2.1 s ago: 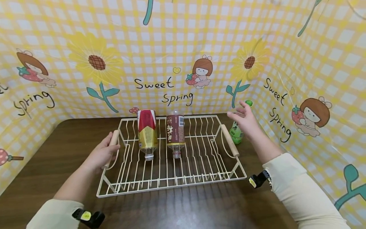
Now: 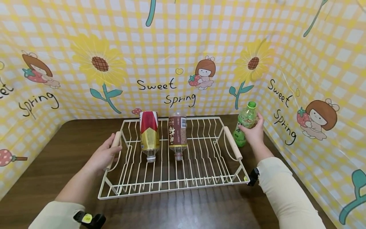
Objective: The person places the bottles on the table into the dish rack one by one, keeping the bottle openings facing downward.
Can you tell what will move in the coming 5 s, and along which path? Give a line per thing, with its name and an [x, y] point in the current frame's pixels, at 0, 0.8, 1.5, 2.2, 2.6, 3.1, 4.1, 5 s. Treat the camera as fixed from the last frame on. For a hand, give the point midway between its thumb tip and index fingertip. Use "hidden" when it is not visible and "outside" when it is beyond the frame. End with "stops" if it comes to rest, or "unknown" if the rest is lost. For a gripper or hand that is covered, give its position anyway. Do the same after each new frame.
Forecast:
green plastic bottle: [245, 124] [243, 124] [239, 118] [226, 112] [215, 118] [202, 128] [189, 144] [187, 150]
left hand: [113, 139] [113, 139] [113, 139] [113, 139] [113, 137] [122, 126] [165, 132] [170, 146]
right hand: [242, 119] [239, 115] [233, 108] [219, 103] [206, 110] [193, 121] [179, 141] [176, 148]

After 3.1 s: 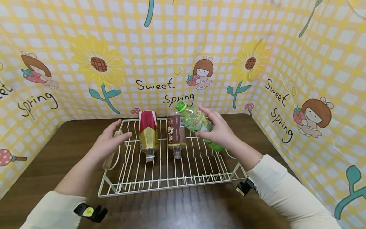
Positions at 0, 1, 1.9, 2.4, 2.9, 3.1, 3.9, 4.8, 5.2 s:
green plastic bottle: [200, 126] [187, 142] [185, 148] [186, 144] [179, 134] [178, 130] [175, 116] [177, 115] [178, 115]
left hand: [122, 125] [163, 131] [169, 144] [168, 143] [162, 135] [159, 131] [153, 124] [161, 132] [163, 134]
right hand: [191, 120] [177, 140] [175, 147] [176, 143] [181, 128] [184, 125] [183, 126] [178, 121] [176, 120]

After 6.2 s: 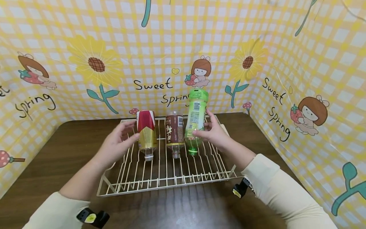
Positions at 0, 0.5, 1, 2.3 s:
green plastic bottle: [196, 120] [203, 122] [202, 125] [200, 126]
left hand: [132, 128] [107, 135] [110, 137] [110, 137]

